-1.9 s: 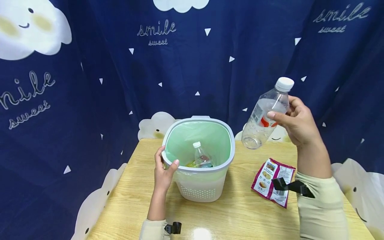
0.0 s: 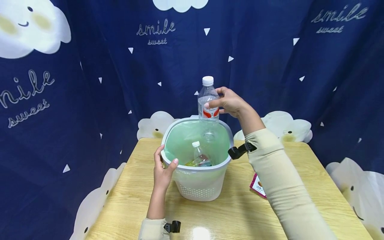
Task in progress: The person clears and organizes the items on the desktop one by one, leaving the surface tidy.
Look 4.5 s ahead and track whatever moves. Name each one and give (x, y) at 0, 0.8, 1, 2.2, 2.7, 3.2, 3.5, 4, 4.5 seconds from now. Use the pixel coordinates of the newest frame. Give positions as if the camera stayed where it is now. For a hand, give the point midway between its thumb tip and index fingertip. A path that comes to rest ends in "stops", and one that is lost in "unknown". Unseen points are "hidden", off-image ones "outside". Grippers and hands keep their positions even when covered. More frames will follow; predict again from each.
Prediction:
clear plastic bottle with red and white label: (208, 111) (199, 125) (199, 125) (191, 158) stops
right hand: (211, 100) (201, 114) (201, 115) (222, 125) (231, 133) (241, 141) (246, 146) (256, 151) (263, 155)

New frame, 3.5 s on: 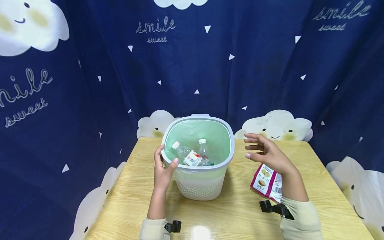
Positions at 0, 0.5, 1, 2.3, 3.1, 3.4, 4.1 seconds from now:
right hand: (248, 145) (257, 150) (264, 154) (294, 169) (295, 177) (294, 180) (291, 182)

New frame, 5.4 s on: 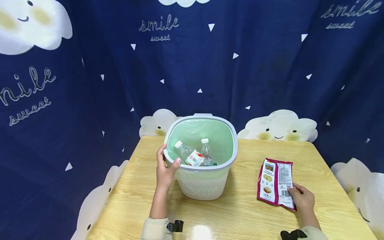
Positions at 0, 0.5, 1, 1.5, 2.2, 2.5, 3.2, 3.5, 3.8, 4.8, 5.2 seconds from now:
magenta and white chip bag: (277, 183) (278, 181) (281, 174) (283, 169) (284, 158) (282, 150) (275, 134) (274, 128) (273, 120) (264, 101) (255, 94)
right hand: (292, 187) (294, 185) (298, 180) (300, 174) (300, 164) (298, 156) (289, 143) (288, 138) (288, 130) (280, 111) (269, 105)

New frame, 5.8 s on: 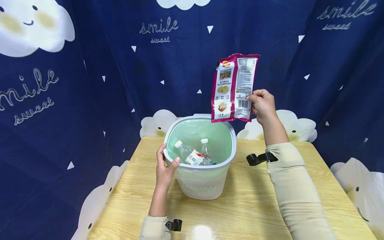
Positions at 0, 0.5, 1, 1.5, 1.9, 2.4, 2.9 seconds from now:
magenta and white chip bag: (234, 89) (212, 92) (198, 107) (194, 120) (197, 134) (199, 139) (199, 145)
right hand: (250, 97) (229, 97) (215, 106) (208, 116) (211, 128) (213, 129) (215, 125)

